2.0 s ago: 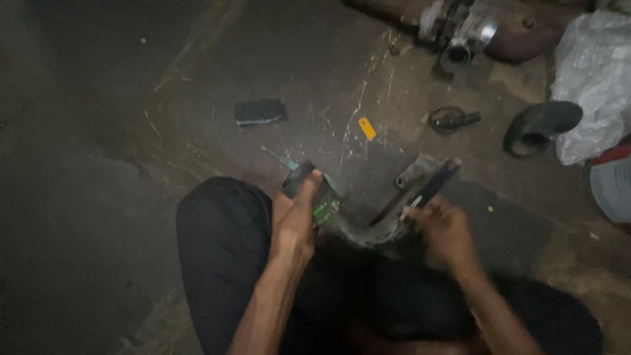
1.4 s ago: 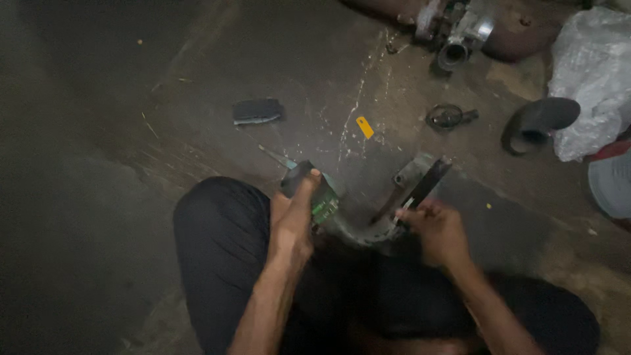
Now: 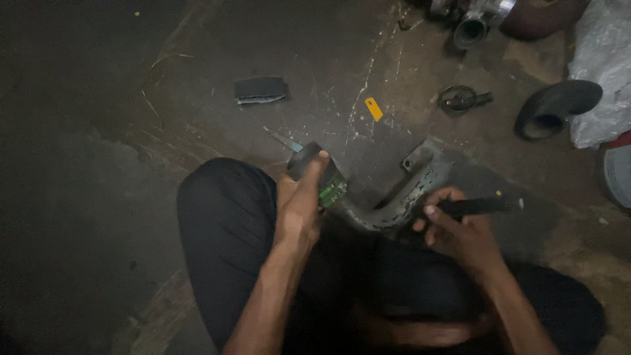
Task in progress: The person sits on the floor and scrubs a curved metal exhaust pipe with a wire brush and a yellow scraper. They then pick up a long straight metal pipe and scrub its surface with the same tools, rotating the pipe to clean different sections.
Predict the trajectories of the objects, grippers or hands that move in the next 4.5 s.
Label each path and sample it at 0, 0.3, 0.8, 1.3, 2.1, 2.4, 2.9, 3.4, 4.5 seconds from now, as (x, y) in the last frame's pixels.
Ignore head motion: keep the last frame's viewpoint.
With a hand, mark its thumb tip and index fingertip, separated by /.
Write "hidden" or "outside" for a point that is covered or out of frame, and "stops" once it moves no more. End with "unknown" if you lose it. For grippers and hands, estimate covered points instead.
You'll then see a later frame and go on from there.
flat metal scraper blade: (473, 206) (453, 227) (435, 237) (437, 238) (441, 240) (435, 243) (431, 240) (427, 245) (436, 245)
left hand: (321, 156)/(315, 158) (325, 155)/(317, 158) (326, 156)/(325, 161) (325, 158)/(323, 161) (326, 156)/(323, 155) (325, 154)/(321, 154) (326, 152)/(294, 153) (327, 153)/(303, 159) (329, 154)/(316, 154)
right hand: (427, 208)/(428, 206) (429, 226)/(429, 219) (419, 225)/(420, 216) (421, 226)/(422, 217) (419, 225)/(418, 221) (415, 228)/(415, 226) (412, 230)/(411, 227) (406, 236)/(407, 232) (408, 230)/(404, 253)

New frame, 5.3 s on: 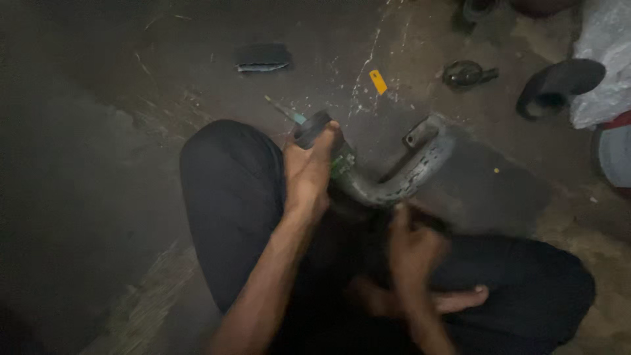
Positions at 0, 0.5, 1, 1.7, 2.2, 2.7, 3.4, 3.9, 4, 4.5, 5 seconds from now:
curved silver metal pipe with flange: (386, 193) (387, 193) (395, 159) (398, 131) (385, 126) (444, 204) (415, 218) (444, 202) (447, 193) (438, 199) (444, 193)
flat metal scraper blade: (426, 218) (460, 228) (534, 221) (496, 198) (539, 200) (561, 208) (485, 217) (426, 231) (431, 216) (427, 234) (433, 217)
left hand: (333, 124)/(325, 120) (344, 119)/(318, 111) (405, 40)/(372, 39) (399, 61)/(388, 36) (460, 127)/(476, 100) (434, 135)/(405, 101) (389, 194)/(372, 149) (393, 184)/(382, 153) (389, 180)/(381, 157) (389, 180)/(376, 146) (390, 182)/(380, 155)
right hand: (400, 206)/(404, 238) (434, 216)/(431, 212) (502, 200)/(500, 197) (478, 173)/(478, 173) (498, 183)/(523, 172) (529, 199)/(531, 195) (438, 197)/(440, 192) (407, 206)/(408, 201) (409, 203)/(412, 198) (407, 207)/(408, 202) (413, 194)/(410, 189)

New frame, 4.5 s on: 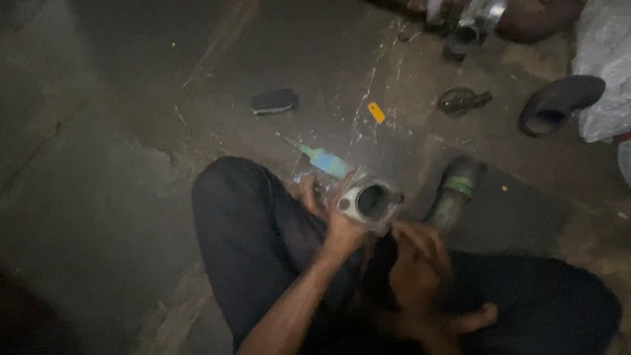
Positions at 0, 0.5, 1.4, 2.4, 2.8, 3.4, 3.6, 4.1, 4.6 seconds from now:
curved silver metal pipe with flange: (441, 219) (445, 212) (396, 218) (399, 209) (404, 205) (506, 177) (470, 170) (450, 143) (450, 143)
flat metal scraper blade: (424, 252) (428, 236) (433, 213) (430, 196) (450, 198) (553, 197) hidden hidden hidden
long rusty metal pipe: (530, 20) (530, 20) (530, 20) (530, 20) (530, 20) (530, 20) (530, 20) (525, 2) outside
left hand: (389, 204)/(374, 174) (390, 206)/(378, 182) (389, 202)/(380, 188) (387, 195)/(380, 178) (391, 193)/(383, 176) (471, 123)/(465, 106) (441, 146)/(442, 136) (549, 39)/outside outside
right hand: (403, 228)/(403, 223) (408, 215)/(405, 211) (416, 205)/(405, 193) (413, 195)/(412, 189) (432, 193)/(430, 188) (558, 189)/(552, 189) (560, 163)/(554, 165) (561, 139)/(556, 142) (562, 136)/(557, 138)

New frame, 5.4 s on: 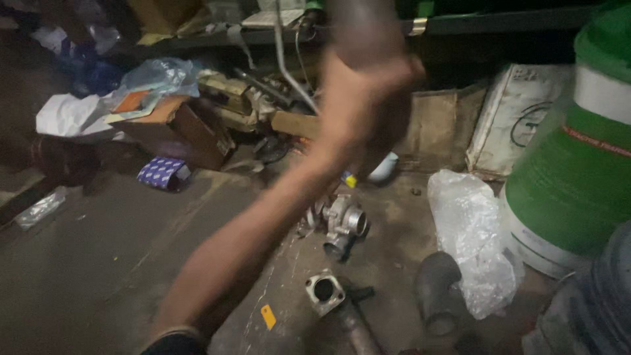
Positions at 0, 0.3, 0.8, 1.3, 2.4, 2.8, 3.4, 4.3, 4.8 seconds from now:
curved silver metal pipe with flange: (365, 343) (365, 343) outside (398, 331) (359, 351) stops
flat metal scraper blade: hidden hidden outside (420, 331) outside outside outside outside outside
long rusty metal pipe: (375, 108) (190, 219) outside outside outside outside outside outside outside
left hand: (415, 80)/(384, 56) (85, 157)/(143, 138) outside outside outside outside outside outside outside
right hand: (431, 311)/(425, 311) outside outside (395, 329)/(399, 333) outside outside outside outside outside

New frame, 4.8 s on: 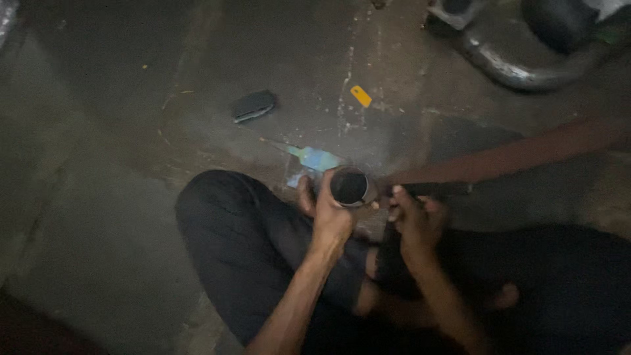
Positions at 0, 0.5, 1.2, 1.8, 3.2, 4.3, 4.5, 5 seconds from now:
flat metal scraper blade: (431, 188) (436, 183) (433, 202) (429, 197) (415, 181) (440, 169) (457, 166) (456, 157)
long rusty metal pipe: (478, 165) (509, 156) (510, 155) (505, 153) (491, 147) (489, 142) (489, 142) (483, 140)
left hand: (372, 203)/(348, 170) (382, 207)/(362, 165) (378, 204)/(365, 164) (374, 208)/(359, 169) (366, 156)/(339, 124) (368, 142)/(333, 120) (364, 141)/(330, 119) (358, 140)/(319, 117)
right hand: (398, 189)/(397, 201) (406, 186)/(405, 198) (399, 194)/(397, 203) (396, 195)/(393, 213) (394, 176)/(393, 178) (415, 167)/(421, 188) (418, 169)/(423, 185) (421, 160)/(425, 176)

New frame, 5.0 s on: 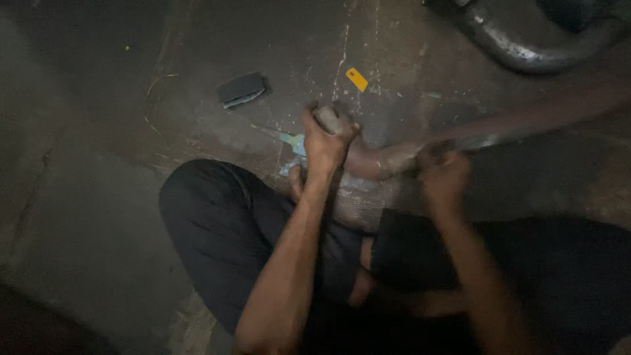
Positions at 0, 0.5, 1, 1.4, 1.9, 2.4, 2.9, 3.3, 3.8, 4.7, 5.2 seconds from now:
flat metal scraper blade: (461, 147) (470, 142) (442, 150) (453, 146) (456, 145) (460, 134) (492, 115) (473, 123) (519, 109) (543, 98) (524, 102)
long rusty metal pipe: (493, 130) (482, 125) (479, 126) (483, 125) (489, 123) (487, 128) (485, 126) (484, 127) (470, 130) (473, 127) (464, 133)
left hand: (356, 128)/(314, 103) (355, 131)/(339, 99) (358, 134)/(344, 104) stops
right hand: (424, 150)/(427, 167) (433, 142)/(437, 156) (411, 150)/(413, 165) (423, 145)/(430, 166) (426, 146)/(436, 166) (429, 149)/(447, 162) (461, 130)/(461, 133) (441, 143)/(455, 154) (480, 121)/(481, 127) (495, 110)/(501, 116) (485, 120)/(491, 123)

